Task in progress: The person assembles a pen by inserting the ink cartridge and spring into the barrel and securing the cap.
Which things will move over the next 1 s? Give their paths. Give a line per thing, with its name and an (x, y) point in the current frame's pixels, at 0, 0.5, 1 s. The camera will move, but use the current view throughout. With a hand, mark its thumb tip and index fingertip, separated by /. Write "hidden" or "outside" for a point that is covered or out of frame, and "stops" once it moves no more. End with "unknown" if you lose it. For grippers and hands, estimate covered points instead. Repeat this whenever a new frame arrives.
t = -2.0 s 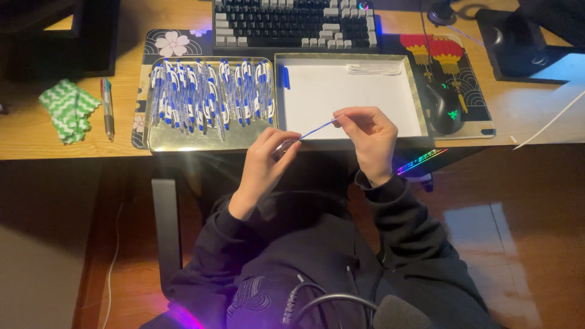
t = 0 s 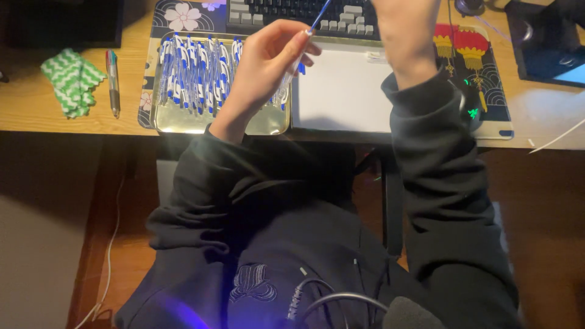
blue ink cartridge: (322, 13) (422, 24) (397, 128)
clear pen barrel: (298, 50) (297, 90) (267, 82)
left hand: (306, 36)/(312, 37) (298, 79)/(301, 71) (235, 58)/(235, 56)

